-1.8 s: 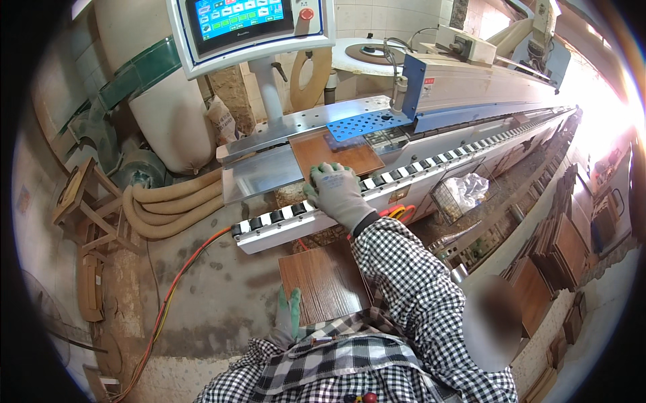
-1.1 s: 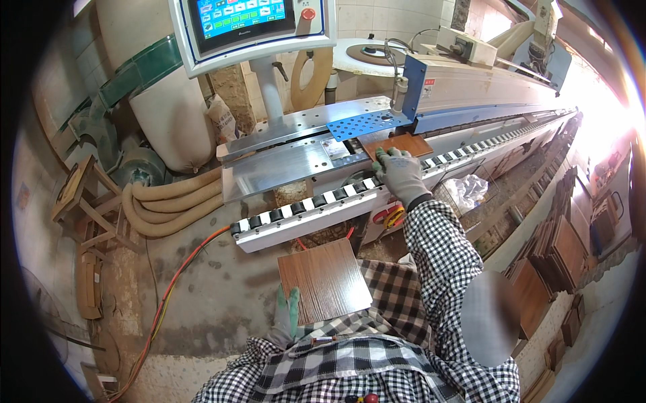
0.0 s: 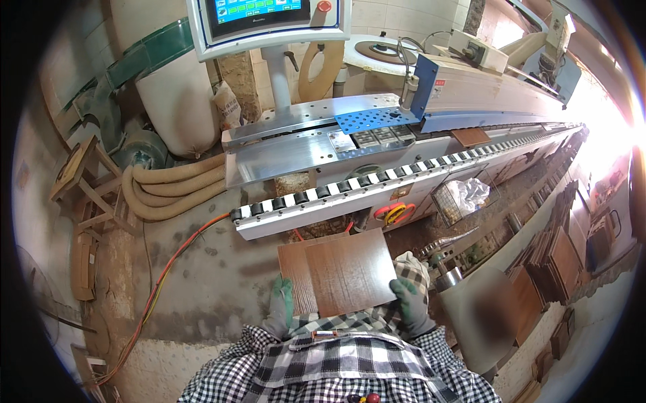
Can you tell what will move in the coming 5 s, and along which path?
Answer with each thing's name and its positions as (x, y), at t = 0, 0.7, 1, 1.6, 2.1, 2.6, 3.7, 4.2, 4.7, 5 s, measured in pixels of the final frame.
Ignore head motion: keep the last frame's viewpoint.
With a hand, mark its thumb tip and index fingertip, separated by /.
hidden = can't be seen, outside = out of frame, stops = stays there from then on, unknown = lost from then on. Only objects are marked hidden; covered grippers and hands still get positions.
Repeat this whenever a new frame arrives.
brown wooden panel: (351, 271) (310, 153) (295, 153) (321, 147) (338, 145) (378, 144) (455, 140) stops
brown wooden panel: hidden hidden hidden hidden hidden hidden (333, 273) (345, 188) (317, 153) (324, 149)
brown wooden panel: (298, 277) (322, 273) (322, 273) (321, 274) (320, 274) (321, 272) (292, 279) (324, 274) stops
right hand: (393, 283)/(386, 279) (368, 159)/(364, 158) (337, 174)/(336, 155) (306, 190)/(294, 172) (315, 185)/(304, 170) (359, 171)/(346, 162) (377, 287)/(369, 291) (401, 194)/(388, 192) (356, 164)/(360, 154) (305, 188)/(297, 170)

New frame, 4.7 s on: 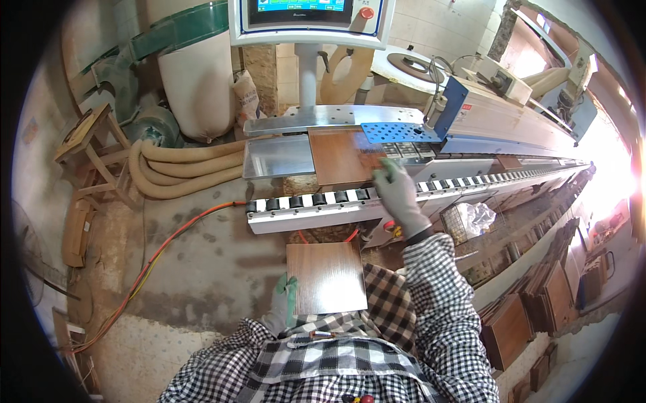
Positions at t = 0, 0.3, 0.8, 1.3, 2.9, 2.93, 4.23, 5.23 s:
brown wooden panel: (347, 156) (358, 154) (361, 156) (385, 155) (481, 166) (481, 166) (481, 166) hidden
brown wooden panel: (326, 277) (327, 278) (326, 279) (327, 277) (341, 262) (344, 257) (345, 157) (394, 157)
left hand: (296, 282)/(298, 273) (293, 282)/(294, 273) (292, 279)/(297, 277) (293, 281)/(297, 277) (303, 275)/(299, 254) (306, 271)/(297, 245) (318, 182)/(317, 160) (370, 177)/(366, 157)
right hand: (381, 174)/(385, 164) (326, 189)/(322, 169) (327, 188)/(320, 168) (354, 186)/(346, 169) (380, 288)/(369, 286) (386, 282)/(373, 278) (425, 286)/(422, 289) (432, 327)/(431, 320)

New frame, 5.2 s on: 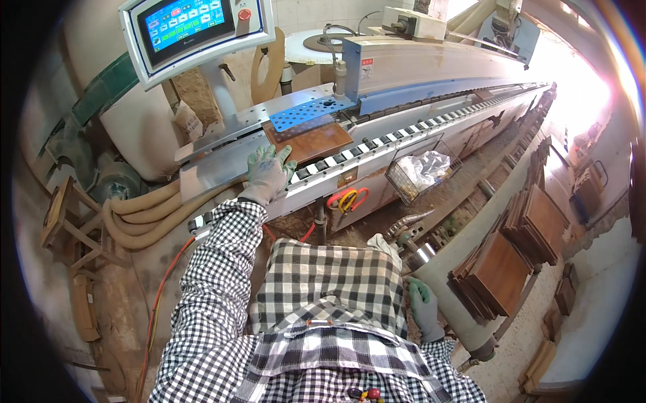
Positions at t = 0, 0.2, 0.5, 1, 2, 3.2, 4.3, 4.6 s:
brown wooden panel: (308, 138) (317, 137) (323, 137) (382, 129) (382, 129) hidden hidden hidden
stack of brown wooden panels: (497, 274) (497, 274) (497, 274) (497, 274) (468, 267) (284, 276) stops
left hand: (294, 164)/(287, 147) (301, 161)/(293, 145) (307, 158)/(299, 140) (429, 185)/(424, 177) (460, 253)/(459, 259) (243, 271)/(263, 267) (250, 280)/(260, 270) (247, 283)/(255, 276)
right hand: (412, 288)/(409, 282) (423, 288)/(419, 281) (467, 288)/(458, 280) (524, 306)/(523, 299) (490, 285)/(486, 284) (324, 287)/(319, 271) (284, 162)/(290, 142) (270, 175)/(267, 160)

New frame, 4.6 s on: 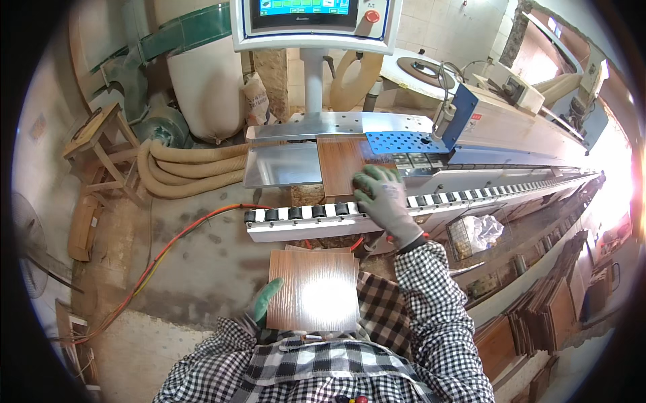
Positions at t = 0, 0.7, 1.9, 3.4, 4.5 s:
stack of brown wooden panels: (313, 289) (296, 291) (305, 289) (315, 291) (312, 291)
brown wooden panel: (352, 165) (417, 169) (489, 182) (489, 182) hidden
brown wooden panel: hidden hidden hidden (361, 181) (400, 165)
left hand: (274, 286)/(283, 281) (260, 282)/(269, 282) (257, 276)/(285, 271) (278, 286)/(291, 284) (273, 283)/(285, 280)
right hand: (352, 195)/(353, 179) (362, 192)/(362, 180) (344, 308)/(345, 289) (401, 192)/(397, 188) (359, 195)/(365, 180)

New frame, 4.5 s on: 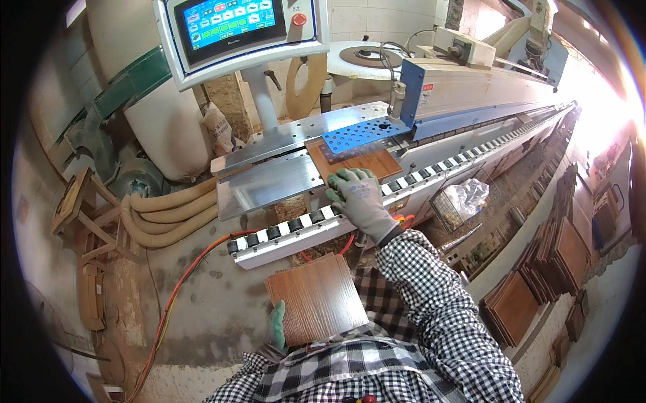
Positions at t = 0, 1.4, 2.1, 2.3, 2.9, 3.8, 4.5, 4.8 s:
brown wooden panel: (354, 161) (492, 139) (492, 139) (492, 139) (492, 139) hidden hidden hidden
brown wooden panel: hidden hidden (322, 228) (313, 197) (301, 193) (347, 177) (411, 163) (462, 167)
right hand: (332, 197)/(334, 181) (360, 310)/(357, 303) (380, 190)/(374, 193) (364, 176)/(362, 175) (290, 211)/(291, 197) (322, 199)/(323, 183) (388, 170)/(396, 161) (373, 246)/(380, 234)

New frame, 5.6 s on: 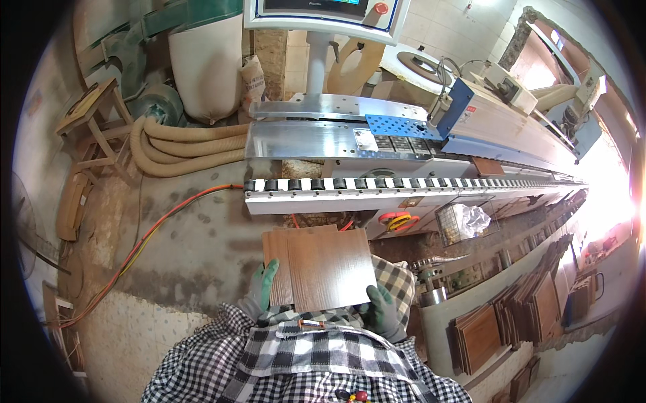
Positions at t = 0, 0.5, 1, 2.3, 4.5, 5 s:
stack of brown wooden panels: (283, 266) (306, 265) stops
brown wooden panel: (331, 268) (359, 168) (351, 141) (390, 145) (517, 167) (517, 167)
brown wooden panel: hidden hidden hidden hidden (355, 157) (350, 144)
right hand: (371, 288)/(360, 285) (402, 183)/(392, 187) (363, 164)/(373, 150) (350, 168)/(358, 155) (397, 176)/(391, 170) (322, 171)/(330, 157)

